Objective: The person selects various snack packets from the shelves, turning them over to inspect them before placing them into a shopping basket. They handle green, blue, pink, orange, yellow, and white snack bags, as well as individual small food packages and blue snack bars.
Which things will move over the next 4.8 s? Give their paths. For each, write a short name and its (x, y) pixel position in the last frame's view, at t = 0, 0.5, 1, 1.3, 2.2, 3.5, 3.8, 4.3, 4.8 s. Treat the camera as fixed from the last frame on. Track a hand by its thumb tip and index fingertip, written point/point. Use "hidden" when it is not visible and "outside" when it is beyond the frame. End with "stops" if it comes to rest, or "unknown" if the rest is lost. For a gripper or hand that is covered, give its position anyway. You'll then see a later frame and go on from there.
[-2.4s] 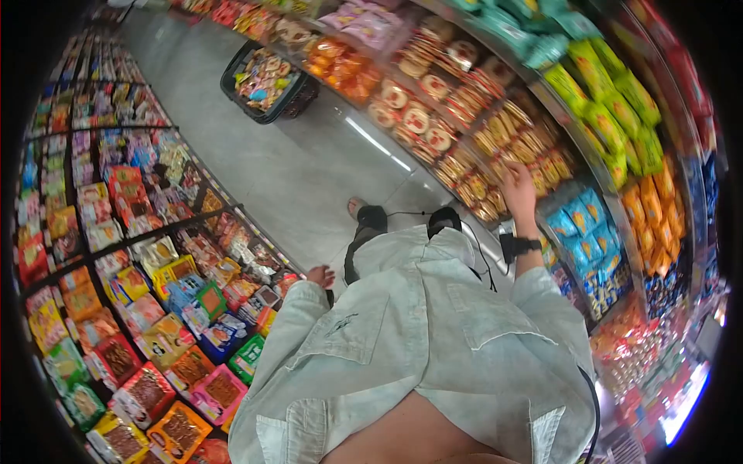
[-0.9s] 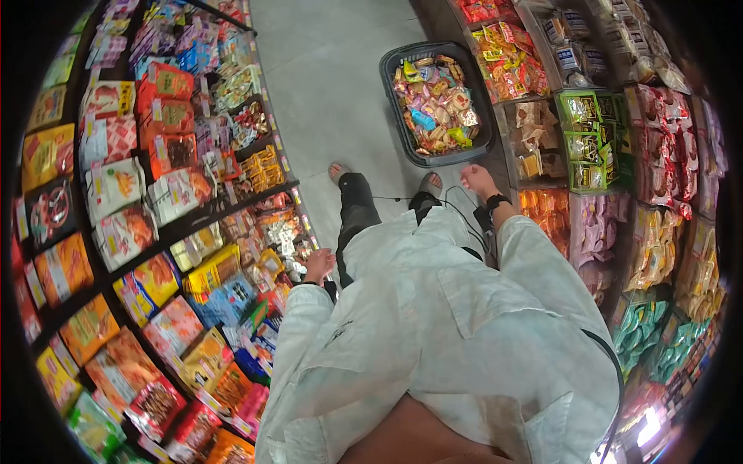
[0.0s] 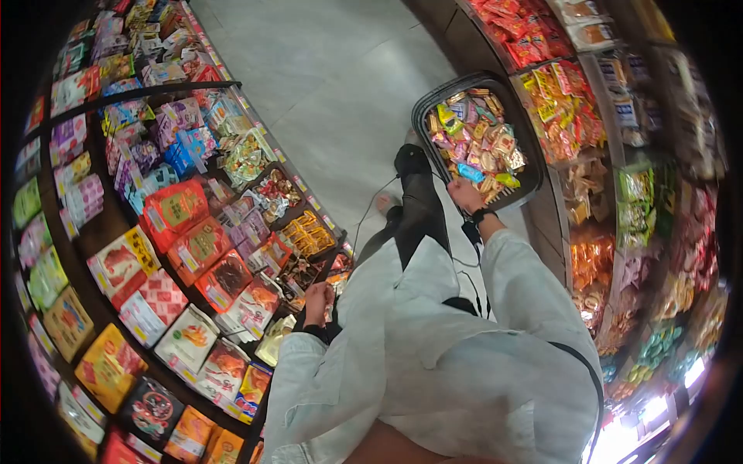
green snack packet: (448, 119) hidden hidden hidden (436, 124) (414, 119) (374, 206) (402, 366) (409, 401)
small yellow biscuit packet with red ends: hidden hidden hidden hidden hidden hidden (362, 180) (398, 340) (422, 394)
small yellow biscuit packet with red ends: hidden hidden hidden hidden hidden hidden hidden (401, 364) (414, 400)
left hand: (324, 281)/(330, 287) (320, 285)/(323, 287) (317, 263)/(320, 267) (312, 262)/(315, 265) (309, 249)/(312, 251) (393, 91)/(397, 79) (373, 162)/(376, 158) (386, 340)/(413, 338) (413, 394)/(427, 394)
right hand: (448, 188)/(449, 188) (431, 124)/(452, 112) (433, 130)/(449, 123) (428, 130)/(448, 124) (426, 123)/(434, 123) (402, 139)/(420, 107) (347, 212)/(381, 188) (386, 369)/(415, 358) (406, 403)/(424, 396)

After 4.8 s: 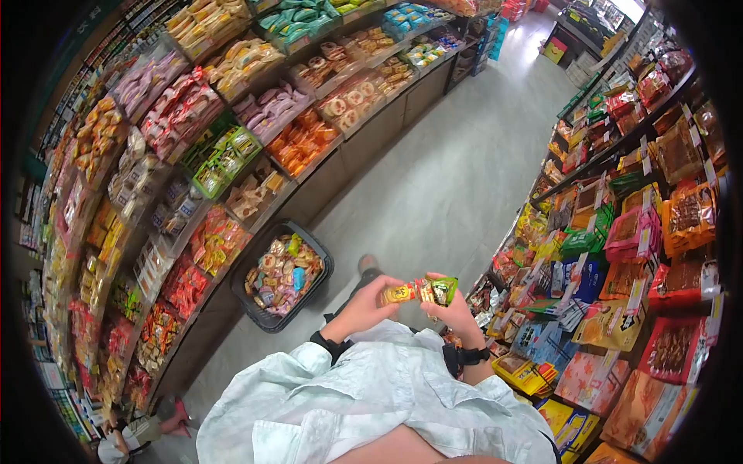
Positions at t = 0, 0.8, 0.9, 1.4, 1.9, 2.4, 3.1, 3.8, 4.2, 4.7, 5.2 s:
green snack packet: (441, 290) (429, 122) (429, 109) (436, 48) (453, 36) (442, 20) (437, 15) (422, 22) (412, 26) (404, 15) (403, 9)
small yellow biscuit packet with red ends: (399, 293) (401, 139) (402, 126) (408, 64) (381, 57) (361, 52) hidden hidden hidden hidden hidden
small yellow biscuit packet with red ends: (425, 292) (418, 125) (417, 112) (428, 50) (444, 38) (435, 23) (436, 17) (397, 28) (383, 37) (391, 35) (395, 41)
left hand: (397, 307)/(401, 286) (400, 146)/(397, 137) (401, 133)/(397, 125) (412, 68)/(404, 61) (375, 53)/(370, 46) (370, 57)/(368, 58) (428, 20)/(424, 24) (395, 30)/(387, 30) (382, 39)/(373, 42) (386, 34)/(382, 39) (392, 40)/(386, 45)
right hand: (421, 305)/(428, 275) (417, 129)/(418, 120) (416, 115)/(417, 108) (429, 51)/(426, 48) (443, 38)/(444, 38) (435, 22)/(434, 23) (440, 19)/(429, 15) (419, 25)/(416, 26) (410, 29)/(408, 31) (405, 16)/(399, 18) (404, 9)/(398, 10)

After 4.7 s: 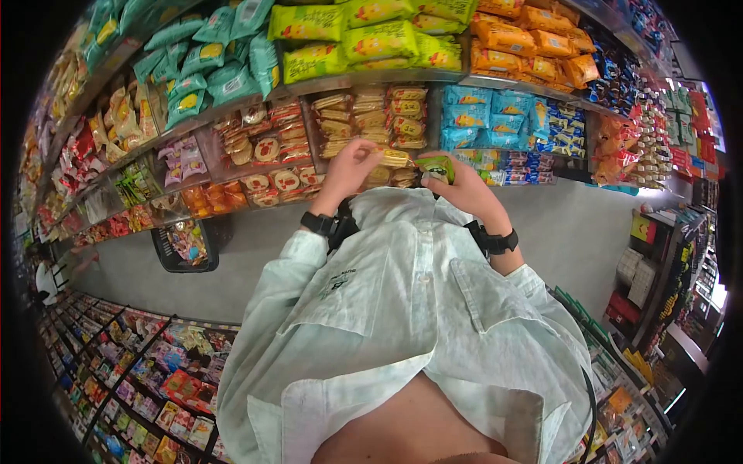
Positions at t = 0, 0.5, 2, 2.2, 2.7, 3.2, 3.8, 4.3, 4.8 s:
green snack packet: (437, 168) (473, 134) (444, 268) (451, 293) (417, 334) (289, 367) (223, 351) (155, 304) (142, 245)
small yellow biscuit packet with red ends: (392, 158) (413, 149) hidden hidden hidden hidden hidden hidden hidden
left hand: (380, 155)/(374, 148) (405, 148)/(394, 140) (428, 268)/(423, 257) (436, 300)/(429, 286) (403, 349)/(399, 330) (283, 376)/(284, 365) (232, 363)/(233, 355) (164, 317)/(161, 308) (143, 254)/(141, 249)
right hand: (426, 182)/(424, 159) (466, 146)/(465, 123) (452, 283)/(458, 262) (456, 302)/(461, 281) (426, 341)/(425, 322) (302, 379)/(286, 358) (230, 356)/(205, 334) (159, 302)/(150, 296) (145, 247)/(143, 235)

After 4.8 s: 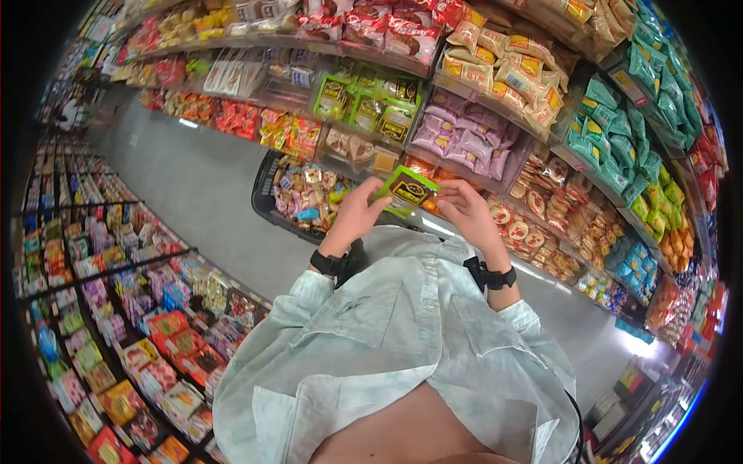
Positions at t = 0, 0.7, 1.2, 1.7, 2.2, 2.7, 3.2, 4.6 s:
green snack packet: (406, 191) (357, 100) (361, 104) hidden hidden hidden hidden hidden
left hand: (387, 200)/(382, 191) (354, 114)/(353, 97) (363, 138)/(364, 109) (342, 260)/(339, 246) (308, 322)/(308, 320) (276, 347)/(279, 349) (264, 354)/(265, 357) (241, 357)/(244, 363)
right hand: (439, 205)/(440, 188) (428, 207)/(435, 198) (424, 224)/(432, 215) (430, 279)/(429, 268) (438, 328)/(437, 328) (367, 312)/(370, 310) (324, 271)/(326, 270) (314, 188)/(311, 175)

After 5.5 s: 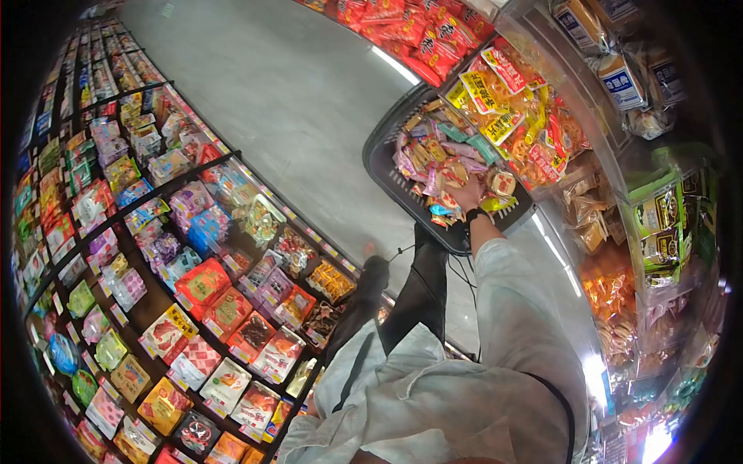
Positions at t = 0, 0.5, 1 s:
bunch of red-and-white round cracker packets: (454, 175) (442, 201) (376, 247)
left hand: (326, 383)/(327, 386) (320, 371)/(320, 372) (295, 312)/(297, 308)
right hand: (442, 185)/(469, 171) (437, 208)/(452, 195) (365, 263)/(395, 226)

